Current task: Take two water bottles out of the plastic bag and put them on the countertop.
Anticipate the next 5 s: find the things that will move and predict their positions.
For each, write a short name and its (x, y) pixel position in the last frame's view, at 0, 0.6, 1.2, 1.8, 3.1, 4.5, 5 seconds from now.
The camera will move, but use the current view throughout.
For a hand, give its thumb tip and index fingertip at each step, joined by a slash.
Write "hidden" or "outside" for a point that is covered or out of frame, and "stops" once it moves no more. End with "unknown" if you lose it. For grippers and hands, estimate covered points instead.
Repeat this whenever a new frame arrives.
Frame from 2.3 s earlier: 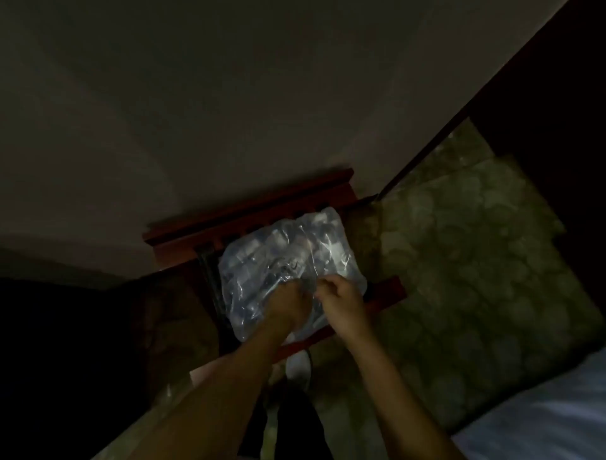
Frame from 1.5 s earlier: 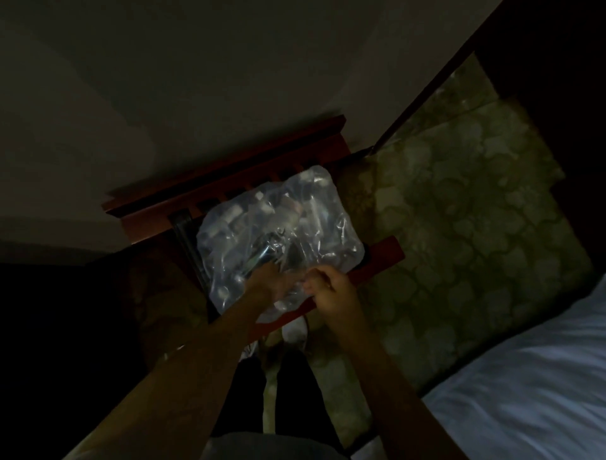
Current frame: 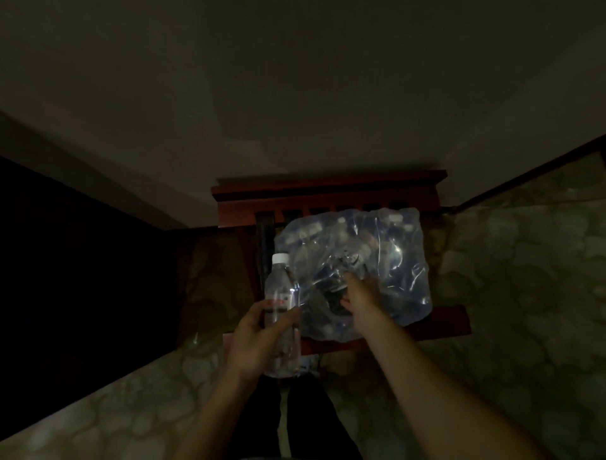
clear water bottle with white cap: (282, 315) (292, 314) (301, 283) (215, 239) hidden hidden hidden
clear water bottle with white cap: hidden hidden (353, 275) (293, 209) hidden hidden hidden
left hand: (296, 311)/(288, 303) (305, 308)/(298, 301) (319, 275)/(309, 272) (212, 209)/(242, 227) unknown
right hand: (343, 273)/(348, 277) (322, 259)/(331, 272) (343, 255)/(349, 260) (297, 267)/(291, 222) unknown

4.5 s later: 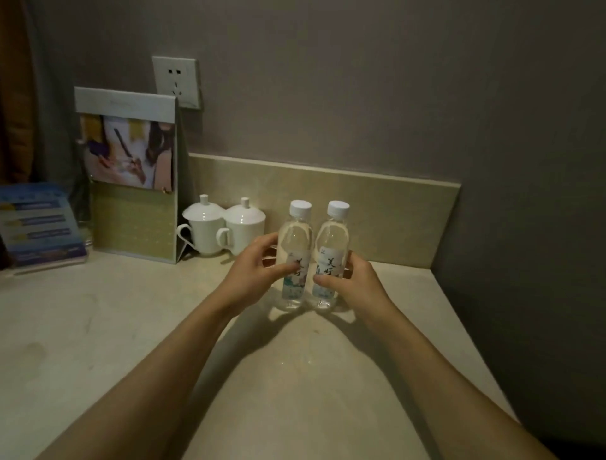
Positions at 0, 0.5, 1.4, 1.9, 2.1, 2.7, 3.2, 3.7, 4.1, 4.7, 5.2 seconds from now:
clear water bottle with white cap: (294, 256) (288, 254) (281, 235) (279, 227) (279, 224) (280, 221) (280, 225) (279, 220) stops
clear water bottle with white cap: (330, 256) (324, 255) (312, 240) (309, 232) (309, 229) (310, 226) stops
left hand: (296, 263)/(291, 233) (301, 280)/(276, 255) (288, 257)/(276, 258) (285, 246)/(273, 247) (283, 244)/(273, 244) (284, 240)/(273, 239) (282, 255)/(271, 251) (279, 251)/(272, 247) (277, 245)/(272, 244) (281, 248)/(275, 245) (316, 246)/(317, 261)
right hand: (314, 279)/(325, 258) (305, 286)/(327, 270) (298, 265)/(318, 257) (294, 255)/(315, 248) (293, 252)/(314, 246) (295, 247)/(314, 242) (293, 246)/(314, 241) (293, 245)/(314, 239) (293, 243)/(313, 238) (291, 242)/(313, 242) (327, 247)/(340, 244)

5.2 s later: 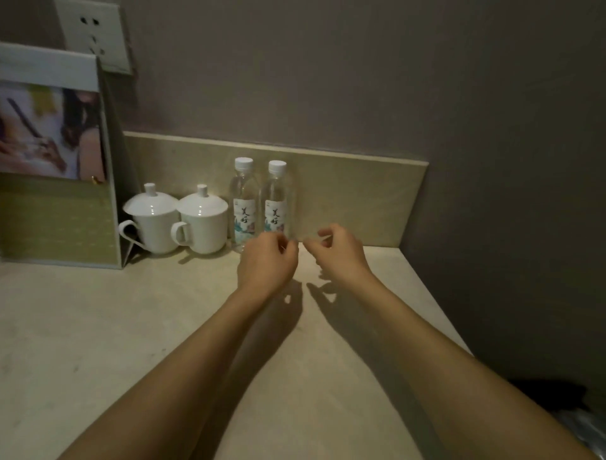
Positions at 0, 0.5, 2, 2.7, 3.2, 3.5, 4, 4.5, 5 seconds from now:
clear water bottle with white cap: hidden hidden hidden hidden outside outside outside (594, 436) outside
clear water bottle with white cap: hidden hidden hidden hidden hidden hidden (595, 443) outside outside
left hand: (292, 236)/(294, 252) outside/(581, 291) outside/(579, 449) outside outside outside outside (600, 432)/(593, 448) outside
right hand: (304, 235)/(316, 231) outside outside outside outside (573, 459)/(600, 458) outside (589, 437)/(595, 453) outside

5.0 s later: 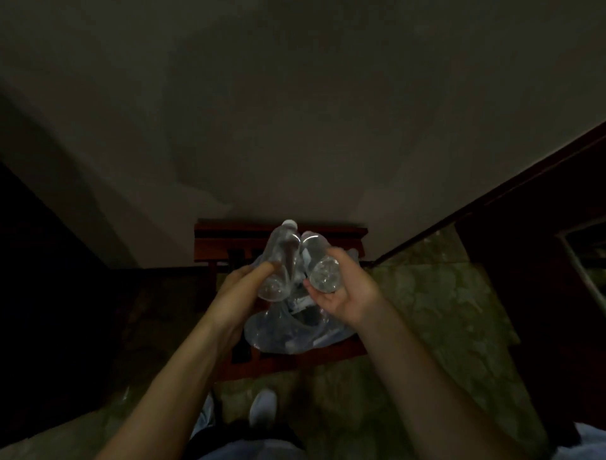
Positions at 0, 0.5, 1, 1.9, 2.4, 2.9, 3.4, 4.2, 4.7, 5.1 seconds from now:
clear water bottle with white cap: (280, 261) (155, 225) hidden hidden hidden hidden hidden hidden hidden hidden
clear water bottle with white cap: (320, 263) (279, 190) hidden hidden hidden hidden hidden hidden hidden hidden
left hand: (282, 266)/(285, 270) (226, 311)/(190, 225) unknown
right hand: (321, 247)/(314, 259) (251, 262)/(252, 200) unknown

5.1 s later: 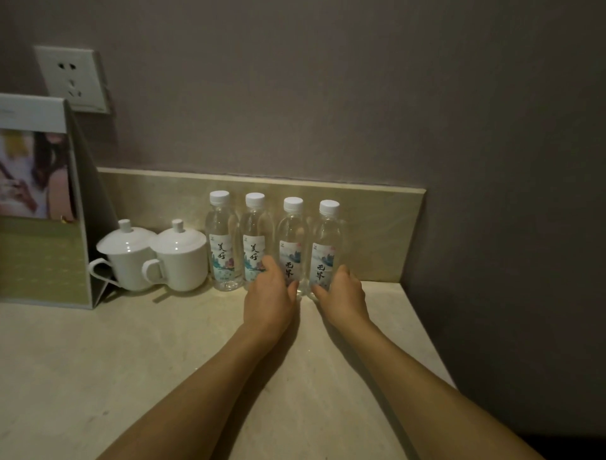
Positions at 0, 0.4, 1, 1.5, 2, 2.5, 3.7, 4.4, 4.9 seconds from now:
left hand: (295, 277)/(278, 266) (298, 278)/(280, 267) (300, 277)/(281, 268) (299, 276)/(279, 267) (298, 278)/(279, 266) (298, 278)/(279, 267) (330, 273)/(323, 288) outside outside
right hand: (313, 282)/(332, 275) (315, 280)/(332, 273) (315, 280)/(331, 271) (312, 278)/(328, 271) (311, 276)/(328, 270) (314, 277)/(330, 271) (343, 275)/(359, 266) outside outside

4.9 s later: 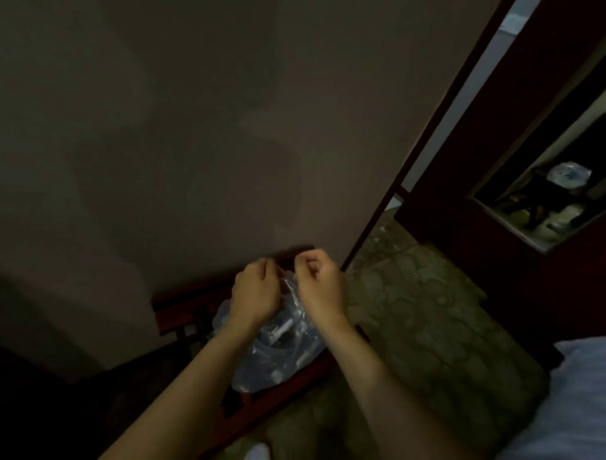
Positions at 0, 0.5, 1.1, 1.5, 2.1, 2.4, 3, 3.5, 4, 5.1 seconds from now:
clear water bottle with white cap: hidden hidden hidden hidden hidden (278, 323) (252, 317) (249, 330) (251, 331) (253, 278)
clear water bottle with white cap: hidden hidden hidden hidden hidden hidden hidden hidden (279, 323) (278, 286)
left hand: (269, 261)/(284, 278) (269, 270)/(279, 285) (278, 322)/(278, 330) (278, 341)/(268, 336) (282, 346)/(271, 340) (290, 327)/(274, 315) (245, 304)/(234, 326) (236, 324)/(239, 343) (236, 322)/(239, 342) (269, 301)/(254, 291)
right hand: (297, 257)/(293, 262) (290, 264)/(288, 266) (291, 321)/(284, 325) (284, 331)/(279, 331) (283, 331)/(280, 333) (284, 320)/(279, 323) (263, 311)/(263, 310) (246, 315)/(248, 321) (255, 320)/(255, 328) (277, 258)/(288, 258)

